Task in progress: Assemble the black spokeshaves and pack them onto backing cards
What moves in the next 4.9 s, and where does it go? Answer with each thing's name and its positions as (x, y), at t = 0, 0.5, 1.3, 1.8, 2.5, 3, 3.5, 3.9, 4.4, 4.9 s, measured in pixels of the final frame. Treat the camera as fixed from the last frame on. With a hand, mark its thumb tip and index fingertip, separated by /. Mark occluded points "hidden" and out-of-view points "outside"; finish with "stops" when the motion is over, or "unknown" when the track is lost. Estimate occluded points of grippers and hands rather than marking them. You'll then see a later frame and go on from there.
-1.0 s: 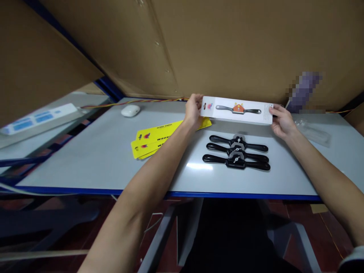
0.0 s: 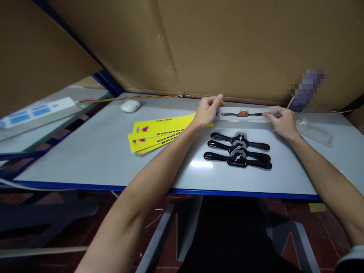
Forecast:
clear plastic blister shell: (310, 130) (310, 130) (297, 121) (248, 126) (238, 128) (237, 130) (236, 124) (235, 124) (235, 124) (236, 128)
left hand: (222, 91)/(221, 107) (228, 113)/(228, 113) (225, 114)/(226, 111) (205, 85)/(208, 92) (218, 118)/(216, 122) (214, 120)/(214, 124) (221, 123)/(219, 120) (221, 123)/(219, 118) (222, 134)/(219, 119) (225, 139)/(223, 124)
right hand: (262, 113)/(265, 112) (263, 119)/(260, 112) (288, 122)/(293, 118) (245, 130)/(247, 124) (252, 136)/(245, 125) (246, 138)/(245, 129) (247, 135)/(246, 121) (246, 133)/(245, 119) (245, 133)/(244, 119) (243, 136)/(241, 124)

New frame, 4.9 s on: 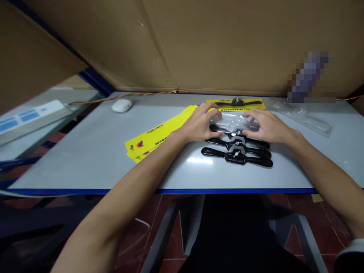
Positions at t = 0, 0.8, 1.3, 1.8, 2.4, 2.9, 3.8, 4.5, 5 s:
clear plastic blister shell: (234, 122) (238, 124) (241, 126) (239, 123) (238, 119) (237, 120) (239, 121) (239, 120) (246, 121)
black spokeshave: (235, 130) (237, 127) (241, 130) (239, 126) (240, 120) (239, 119) (242, 120) (241, 118) (248, 119)
yellow and white backing card: (162, 131) (162, 131) (162, 131) (162, 131) (162, 131) (162, 131) (162, 131) (166, 128) (170, 124)
left hand: (224, 135)/(221, 119) (233, 135)/(236, 117) (227, 128)/(231, 114) (220, 125)/(228, 118) (218, 121)/(226, 116) (221, 115)/(223, 106) (218, 111)/(218, 107) (203, 110)/(202, 106) (206, 112)/(206, 105)
right hand: (242, 131)/(240, 118) (243, 130)/(242, 119) (246, 135)/(247, 123) (246, 129)/(245, 117) (255, 122)/(247, 120) (256, 118)/(248, 116) (250, 116)/(251, 110) (245, 124)/(244, 113) (254, 130)/(250, 112)

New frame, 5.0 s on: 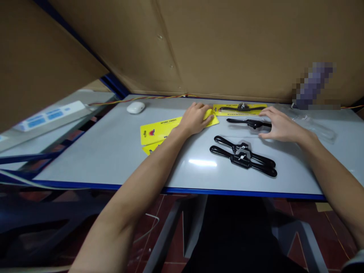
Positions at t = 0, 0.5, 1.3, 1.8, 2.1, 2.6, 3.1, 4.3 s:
clear plastic blister shell: (250, 125) (247, 125) (247, 126) (247, 126) (247, 126) (246, 126) (246, 128) (257, 120)
black spokeshave: (253, 124) (250, 125) (251, 125) (250, 125) (250, 125) (250, 126) (248, 126) (259, 118)
yellow and white backing card: (178, 126) (169, 127) (181, 127) (183, 129) (183, 131) (183, 130) (187, 130) hidden
left hand: (212, 116)/(212, 109) (209, 111)/(207, 108) (217, 121)/(219, 121) (222, 122)/(217, 115) (222, 123)/(213, 125) (222, 124)/(215, 126) (225, 122)/(222, 119) unknown
right hand: (258, 135)/(254, 117) (253, 133)/(250, 119) (250, 133)/(249, 119) (251, 134)/(248, 115) (251, 134)/(247, 116) (251, 134)/(247, 117) (247, 135)/(242, 117) (257, 127)/(257, 106)

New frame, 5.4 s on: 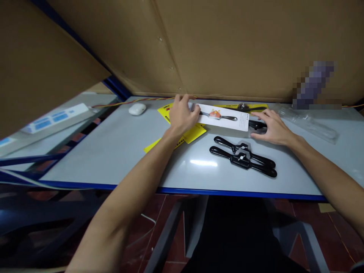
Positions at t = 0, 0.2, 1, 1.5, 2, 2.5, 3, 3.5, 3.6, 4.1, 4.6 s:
black spokeshave: (256, 125) (257, 126) (261, 128) (264, 129) hidden hidden hidden hidden hidden hidden hidden
yellow and white backing card: (215, 117) (220, 117) (225, 118) (230, 120) (239, 123) (250, 126) (252, 125) (256, 122) stops
left hand: (197, 105)/(196, 99) (204, 106)/(201, 101) (214, 107)/(206, 102) (217, 112)/(212, 106) (224, 122)/(221, 111) (239, 129)/(235, 108) (237, 121)/(233, 101) (221, 107)/(232, 112) (221, 109)/(231, 113) (224, 113)/(229, 121) (230, 113)/(228, 120)
right hand: (250, 135)/(248, 114) (249, 135)/(248, 114) (249, 136)/(247, 114) (248, 136)/(247, 114) (246, 137)/(244, 115) (240, 137)/(241, 116) (240, 135)/(241, 113) (245, 133)/(247, 106) stops

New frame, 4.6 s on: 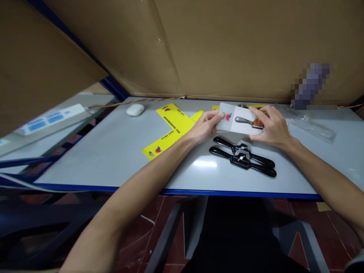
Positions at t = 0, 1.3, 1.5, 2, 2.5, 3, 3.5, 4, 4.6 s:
clear plastic blister shell: (254, 122) (244, 122) stops
black spokeshave: (243, 151) (243, 151) (243, 151) (243, 151) (243, 151) (243, 151) (243, 151) (243, 150) (245, 141)
yellow and white backing card: (256, 123) (242, 125) stops
yellow and white backing card: (180, 122) (180, 122) (180, 122) (181, 118) (175, 115) (172, 124) stops
clear plastic blister shell: (308, 125) (308, 125) (308, 125) (307, 124) (299, 123) (262, 110) (247, 132) (247, 133) (249, 117)
left hand: (229, 113)/(227, 120) (216, 101)/(221, 108) (204, 100)/(204, 101) (208, 119)/(208, 111) (201, 112)/(201, 112) (204, 109)/(197, 109) (199, 101)/(199, 98) (226, 138)/(220, 137) (229, 141)/(223, 136)
right hand: (244, 134)/(247, 107) (248, 130)/(246, 117) (248, 129)/(246, 118) (282, 109)/(284, 111) (290, 116)/(294, 109) (262, 117)/(265, 110) (242, 138)/(241, 133) (247, 138)/(243, 128) (249, 130)/(244, 112)

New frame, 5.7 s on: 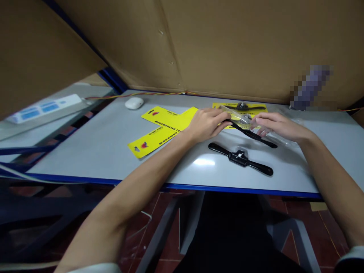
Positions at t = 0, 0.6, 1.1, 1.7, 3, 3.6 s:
black spokeshave: (248, 133) (244, 124) (245, 120) (251, 131) (251, 130) (251, 127)
yellow and white backing card: (172, 121) (172, 121) (172, 121) (173, 123) (200, 112) (190, 121)
clear plastic blister shell: (250, 121) (245, 119) (245, 116) (250, 131) (250, 129) (250, 127)
left hand: (231, 123)/(228, 121) (229, 123)/(226, 116) (229, 115)/(225, 110) (205, 113)/(199, 118) (217, 122)/(218, 119) (224, 125)/(213, 124)
right hand: (252, 120)/(250, 127) (251, 131)/(243, 112) (251, 126)/(245, 113) (252, 133)/(245, 128) (245, 127)/(248, 120) (249, 119)/(248, 122)

